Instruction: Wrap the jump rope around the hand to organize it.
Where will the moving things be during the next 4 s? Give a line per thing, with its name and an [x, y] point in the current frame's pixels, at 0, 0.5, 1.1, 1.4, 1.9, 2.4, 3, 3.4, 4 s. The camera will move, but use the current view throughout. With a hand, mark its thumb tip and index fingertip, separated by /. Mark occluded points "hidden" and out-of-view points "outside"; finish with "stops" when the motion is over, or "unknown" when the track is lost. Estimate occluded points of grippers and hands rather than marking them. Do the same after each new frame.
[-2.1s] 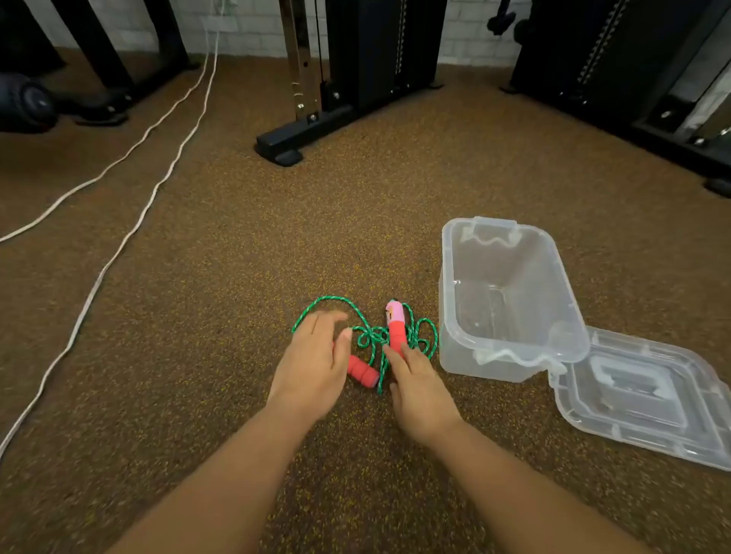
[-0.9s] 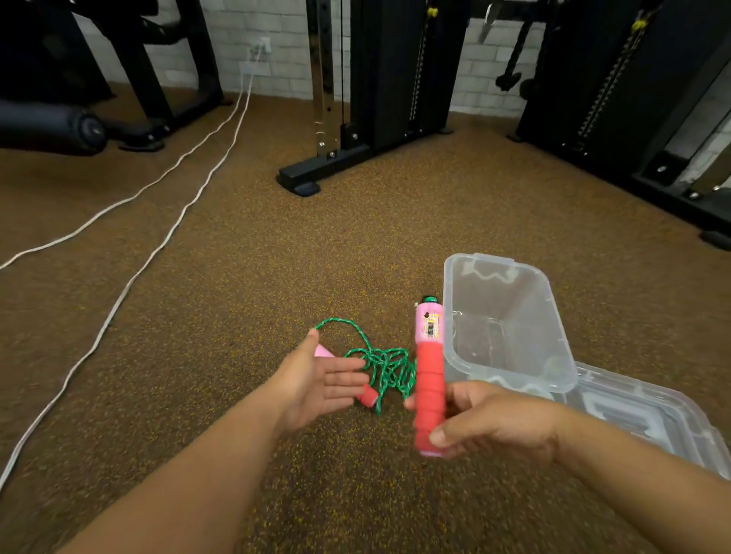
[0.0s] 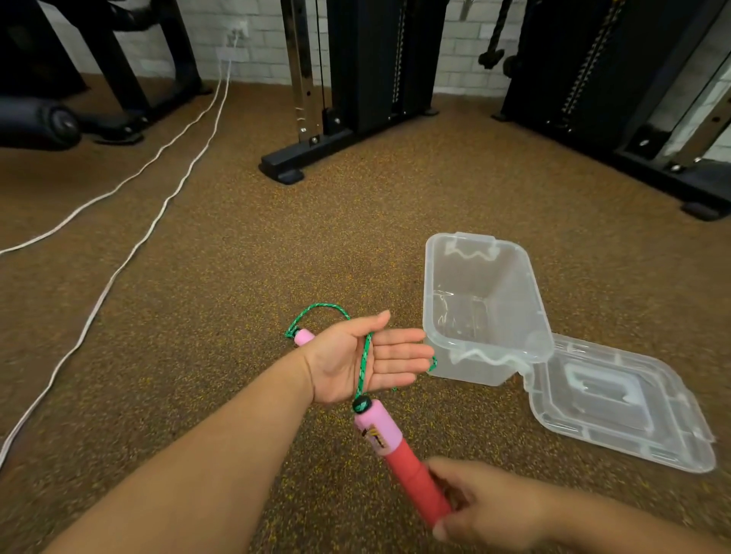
green jump rope with red and pink handles: [364, 371] [374, 372] [358, 363] [370, 366] [380, 372] [382, 385] [371, 350] [373, 356] [388, 381]
left hand: [390, 315]/[425, 341] [403, 333]/[443, 362] [375, 304]/[416, 319] [361, 289]/[409, 309] [378, 289]/[430, 369] [425, 323]/[464, 389] [368, 272]/[399, 279] [350, 259]/[408, 305] [407, 286]/[466, 390]
right hand: [430, 536]/[415, 496] [427, 390]/[425, 336] [412, 397]/[405, 416] [385, 438]/[380, 446] [408, 346]/[395, 363] [416, 307]/[414, 329] [389, 409]/[390, 428] [375, 399]/[375, 409] [411, 291]/[419, 310]

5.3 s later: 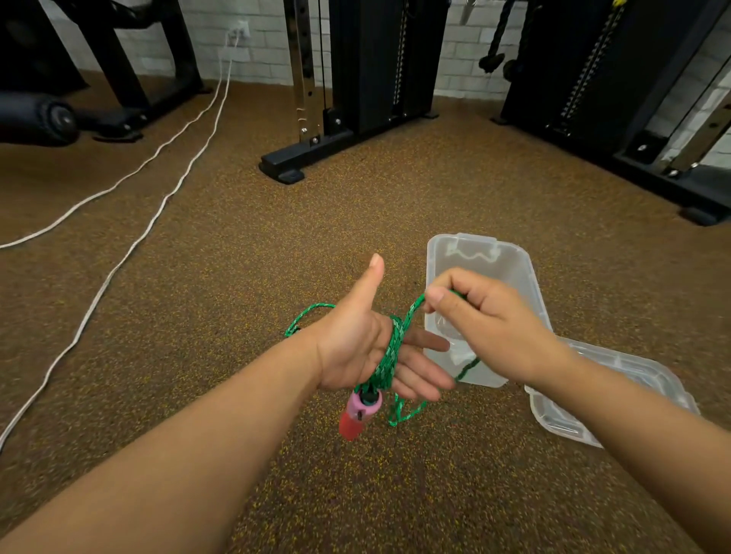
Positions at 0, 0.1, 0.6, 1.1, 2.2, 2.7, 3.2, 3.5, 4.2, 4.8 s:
green jump rope with red and pink handles: [385, 366] [389, 368] [381, 346] [378, 336] [368, 323] [381, 331] [391, 354] [389, 350] [378, 311] [388, 336]
left hand: [384, 260]/[450, 365] [393, 263]/[457, 375] [409, 286]/[453, 304] [351, 241]/[408, 286] [375, 249]/[415, 256] [390, 260]/[400, 273] [409, 267]/[450, 363] [434, 312]/[463, 354] [359, 240]/[382, 262] [369, 241]/[439, 323]
right hand: [423, 290]/[425, 313] [427, 280]/[432, 306] [414, 334]/[411, 361] [389, 397]/[386, 420] [407, 356]/[398, 379] [384, 388]/[390, 405] [447, 273]/[443, 303] [450, 282]/[447, 316] [380, 382]/[377, 407] [422, 283]/[418, 309]

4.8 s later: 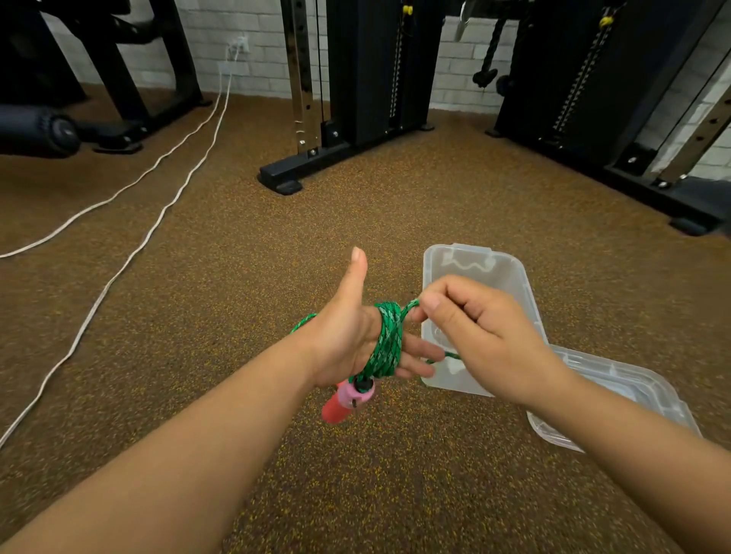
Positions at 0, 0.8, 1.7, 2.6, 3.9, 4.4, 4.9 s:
green jump rope with red and pink handles: [385, 346] [368, 320] [382, 365] [377, 316] [381, 358] [377, 314] [373, 313]
left hand: [366, 253]/[435, 333] [375, 260]/[400, 263] [388, 265]/[449, 371] [356, 241]/[391, 270] [427, 311]/[463, 356] [387, 253]/[426, 265] [375, 242]/[389, 255]
right hand: [417, 294]/[414, 319] [400, 380]/[400, 411] [433, 269]/[434, 297] [401, 393]/[395, 419] [429, 302]/[429, 332] [414, 369]/[407, 399] [401, 375]/[394, 409]

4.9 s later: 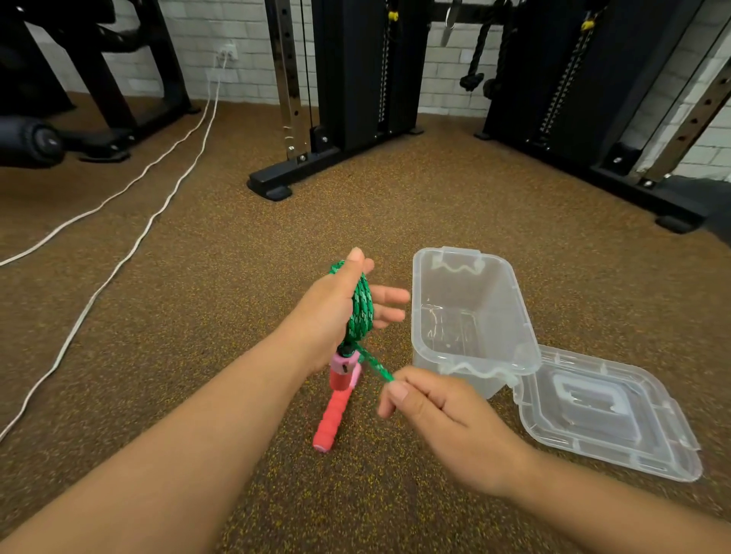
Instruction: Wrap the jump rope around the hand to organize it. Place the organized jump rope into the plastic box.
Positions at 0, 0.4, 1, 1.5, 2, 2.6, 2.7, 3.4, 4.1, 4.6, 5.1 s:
green jump rope with red and pink handles: [359, 320] [364, 335] [364, 349] [344, 300] [358, 304] [389, 330] [393, 345] [374, 323] [389, 345] [397, 336] [423, 306]
left hand: [360, 248]/[376, 260] [359, 255]/[405, 317] [409, 300]/[437, 336] [341, 231]/[378, 236] [323, 227]/[369, 253] [420, 268]/[443, 367] [428, 290]/[432, 354] [363, 222]/[358, 280] [410, 257]/[381, 315] [405, 367]/[421, 356] [420, 272]/[430, 268]
right hand: [386, 382]/[380, 417] [418, 299]/[409, 328] [419, 289]/[419, 322] [392, 351]/[384, 384] [389, 325]/[375, 370] [426, 266]/[427, 299] [423, 274]/[423, 309] [392, 346]/[374, 352] [432, 300]/[376, 305] [411, 340]/[397, 324] [386, 390]/[399, 314]

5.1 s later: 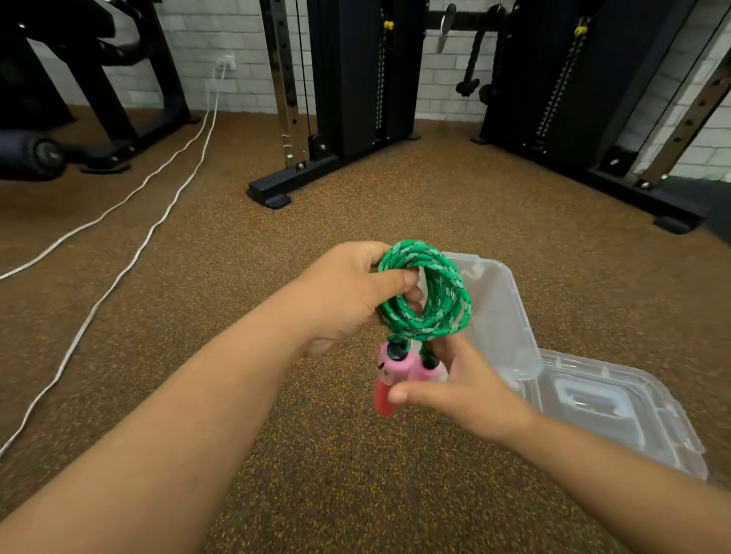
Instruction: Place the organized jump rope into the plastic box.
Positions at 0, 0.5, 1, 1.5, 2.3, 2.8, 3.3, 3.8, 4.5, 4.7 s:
green jump rope with red and pink handles: [420, 314] [427, 300] [406, 311] [375, 309] [412, 251] [486, 278] [450, 376] [439, 405] [447, 414] [460, 418]
clear plastic box: [485, 320] [485, 320] [469, 325] [470, 370] [470, 415] stops
left hand: [416, 281]/[426, 277] [429, 257]/[441, 254] [408, 277]/[419, 270] [386, 279]/[395, 277] [465, 198]/[443, 204] [505, 232]/[514, 236] [452, 362]/[453, 364] [428, 375]/[423, 374] [441, 369]/[427, 344] [467, 356]/[456, 331]
right hand: [384, 399]/[396, 323] [395, 438]/[393, 349] [520, 334]/[521, 343] [535, 400]/[525, 394] [402, 383]/[394, 348] [486, 329]/[459, 329] [468, 393]/[459, 392] [446, 406]/[466, 385] [554, 350]/[547, 306] [631, 376]/[621, 339]

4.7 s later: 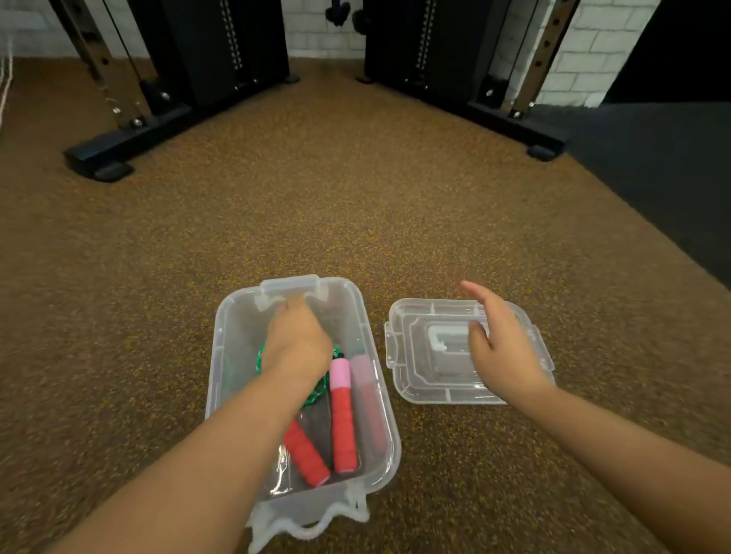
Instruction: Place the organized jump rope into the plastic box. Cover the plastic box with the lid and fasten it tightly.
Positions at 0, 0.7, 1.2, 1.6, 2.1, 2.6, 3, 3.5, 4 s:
green jump rope with red and pink handles: [326, 394] [299, 380] stops
clear plastic lid with handle: [463, 351] [463, 351] [475, 351] [493, 346] [513, 317] [399, 321] [305, 358] [304, 383] [307, 384]
left hand: [309, 330]/[300, 303] [465, 406]/[461, 343] [472, 417]/[479, 357] [484, 375]/[507, 346] [489, 306]/[493, 299] [351, 303]/[373, 294] [235, 344]/[249, 320] [226, 377]/[243, 376] [236, 395]/[232, 392]
right hand: [470, 320]/[460, 282] [509, 401]/[500, 373] [516, 391]/[513, 390] [567, 354]/[553, 342] [569, 325]/[557, 317] [469, 314]/[453, 305] [368, 341]/[349, 339] [360, 363]/[349, 353] [360, 376]/[360, 367]

